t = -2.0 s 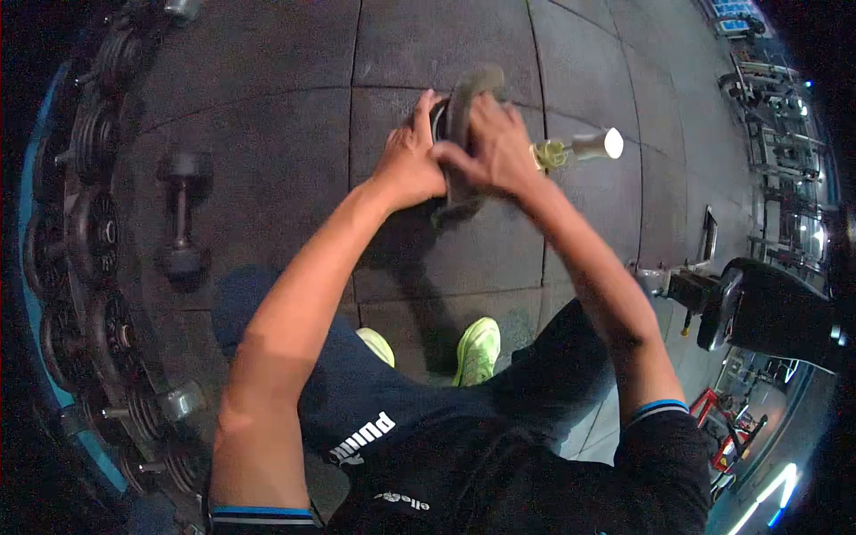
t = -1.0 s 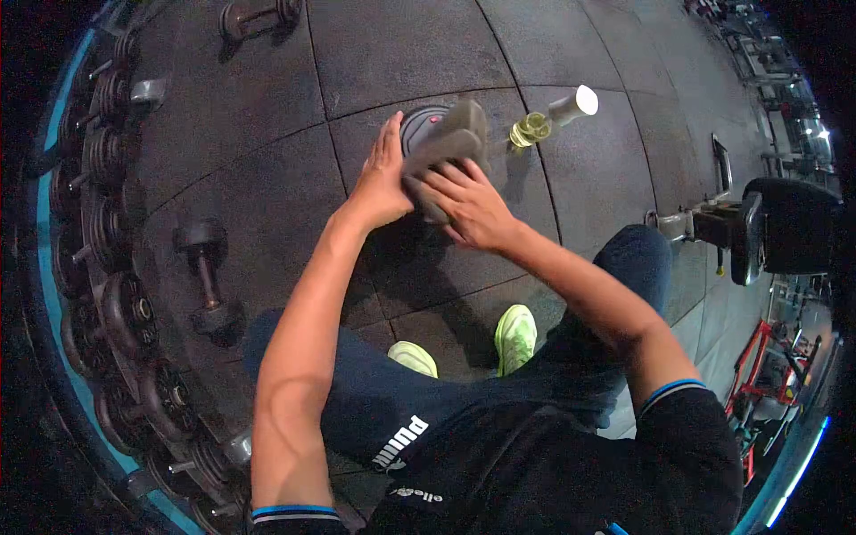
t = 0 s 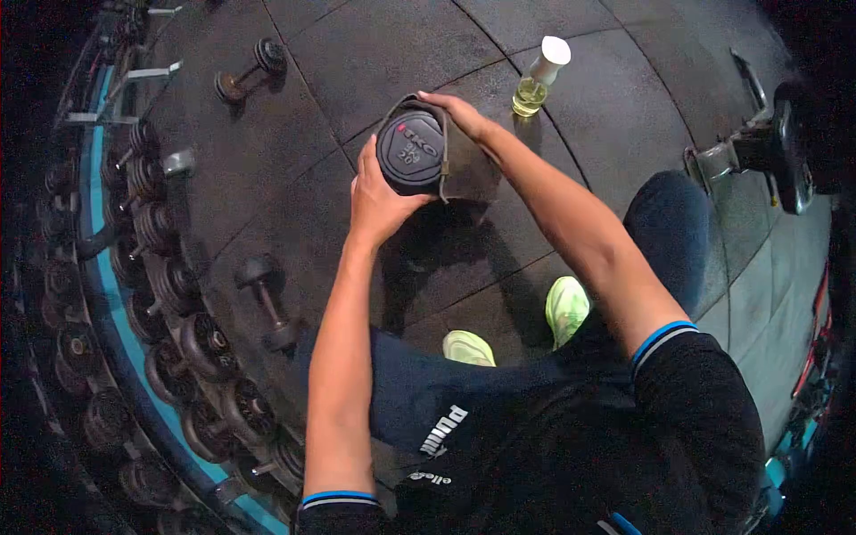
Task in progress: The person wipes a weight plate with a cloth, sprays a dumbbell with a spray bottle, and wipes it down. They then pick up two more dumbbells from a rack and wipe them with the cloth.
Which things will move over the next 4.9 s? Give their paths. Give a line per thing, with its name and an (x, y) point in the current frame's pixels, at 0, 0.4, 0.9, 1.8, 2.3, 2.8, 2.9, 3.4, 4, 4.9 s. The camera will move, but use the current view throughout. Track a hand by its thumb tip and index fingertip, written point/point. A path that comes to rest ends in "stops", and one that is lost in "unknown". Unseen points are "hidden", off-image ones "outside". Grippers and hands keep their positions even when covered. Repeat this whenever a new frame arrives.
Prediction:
black rubber dumbbell: (413, 155) (418, 154) (410, 157) (443, 164) (441, 154) (430, 150) (429, 151) (442, 142) (446, 140) (451, 145)
grey-brown cloth: (464, 160) (443, 190) (452, 148) (472, 162) (460, 149) (447, 138) (451, 130) (483, 136) (484, 131) (550, 163)
left hand: (432, 193)/(373, 135) (424, 193)/(374, 139) (435, 190)/(372, 151) (454, 184)/(402, 112) (459, 177)/(404, 118) (450, 174)/(394, 116) (452, 173)/(395, 116) (456, 182)/(399, 120) (457, 175)/(412, 101) (455, 174)/(412, 100)
right hand: (422, 92)/(408, 112) (460, 142)/(455, 167) (429, 196)/(442, 154) (428, 114)/(424, 110) (429, 116)/(424, 100) (428, 112)/(425, 100) (447, 144)/(454, 120) (429, 88)/(443, 102) (478, 155)/(482, 131) (532, 150)/(540, 124)

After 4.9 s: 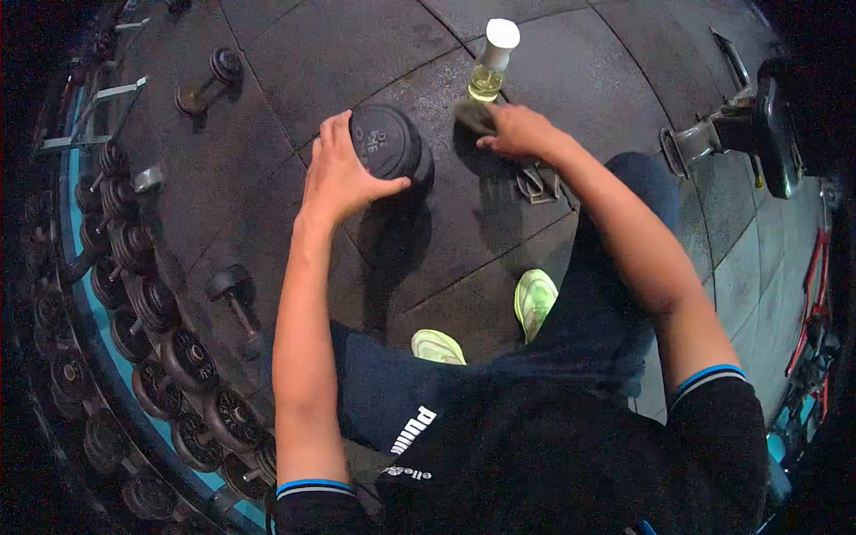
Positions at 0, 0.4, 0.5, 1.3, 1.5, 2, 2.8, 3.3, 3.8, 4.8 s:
black rubber dumbbell: (391, 150) (379, 169) (372, 172) (323, 223) (323, 227) (312, 210) stops
white-topped spray bottle of yellow liquid: (494, 62) (494, 62) (494, 62) (494, 62) (494, 62) (484, 64) (380, 239) (377, 239) (387, 232) (387, 90)
left hand: (394, 181)/(343, 109) (367, 213)/(325, 131) (357, 218)/(314, 139) (303, 269)/(264, 230) (292, 263)/(259, 229) (441, 268)/(417, 236) (453, 309)/(457, 297) (434, 304)/(430, 289) (451, 292)/(449, 278) (445, 276)/(446, 263)
right hand: (481, 145)/(491, 116) (468, 165)/(470, 134) (466, 168)/(471, 141) (447, 186)/(444, 151) (456, 155)/(470, 128) (465, 47)/(486, 35) (349, 229)/(355, 214) (345, 227)/(349, 205) (361, 220)/(365, 198) (461, 119)/(471, 79)

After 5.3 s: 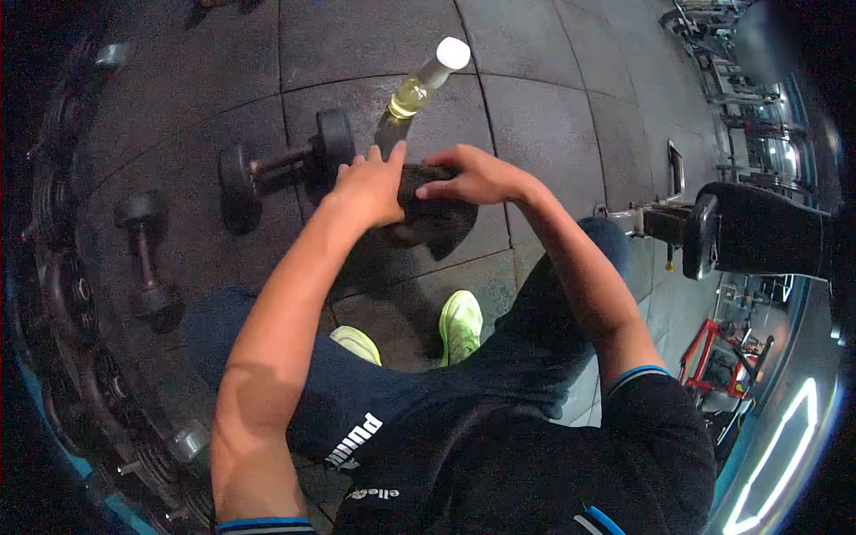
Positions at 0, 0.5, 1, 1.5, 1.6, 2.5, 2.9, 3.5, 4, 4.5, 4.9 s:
grey-brown cloth: (431, 207) (405, 173) (374, 137) (334, 141) (334, 147) (334, 146) (333, 136) (333, 134) (327, 133) stops
left hand: (393, 206)/(395, 154) (387, 162)/(408, 120) (316, 181)/(311, 180) (248, 139)/(248, 137) (247, 133)/(248, 134) (247, 140)/(242, 127) (245, 134)/(237, 122) (248, 137)/(239, 122) (249, 135)/(235, 125) (249, 136)/(235, 128) (241, 120)/(231, 116)
right hand: (425, 188)/(434, 182) (415, 159)/(413, 153) (455, 89)/(463, 72) (271, 163)/(269, 153) (277, 157)/(280, 155) (264, 186)/(263, 181) (288, 159)/(287, 148) (291, 174)/(290, 162) (307, 171)/(299, 153) (313, 164)/(314, 147) (307, 153)/(317, 139)

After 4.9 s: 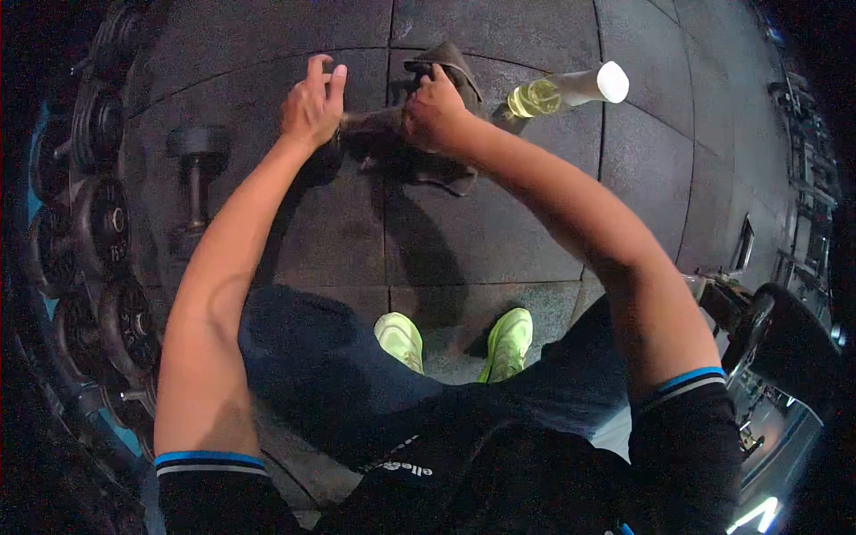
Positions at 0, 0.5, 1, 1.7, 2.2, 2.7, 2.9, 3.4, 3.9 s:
grey-brown cloth: (441, 107) (409, 115) (384, 120) (370, 131) (374, 158) (376, 157) (380, 157) (336, 141) (337, 152)
left hand: (342, 71)/(330, 61) (309, 81)/(313, 71) (292, 76)/(304, 75) (308, 81)/(318, 78) (311, 80)/(323, 82) (316, 80)/(323, 80) (310, 74)/(321, 75) (311, 77)/(317, 78) (311, 86)/(317, 83)
right hand: (412, 127)/(426, 114) (345, 66)/(347, 95) (304, 77)/(328, 104) (318, 100)/(333, 122) (317, 160)/(331, 151) (314, 163)/(330, 163) (320, 166)/(326, 159) (322, 52)/(327, 81) (322, 62)/(325, 86)

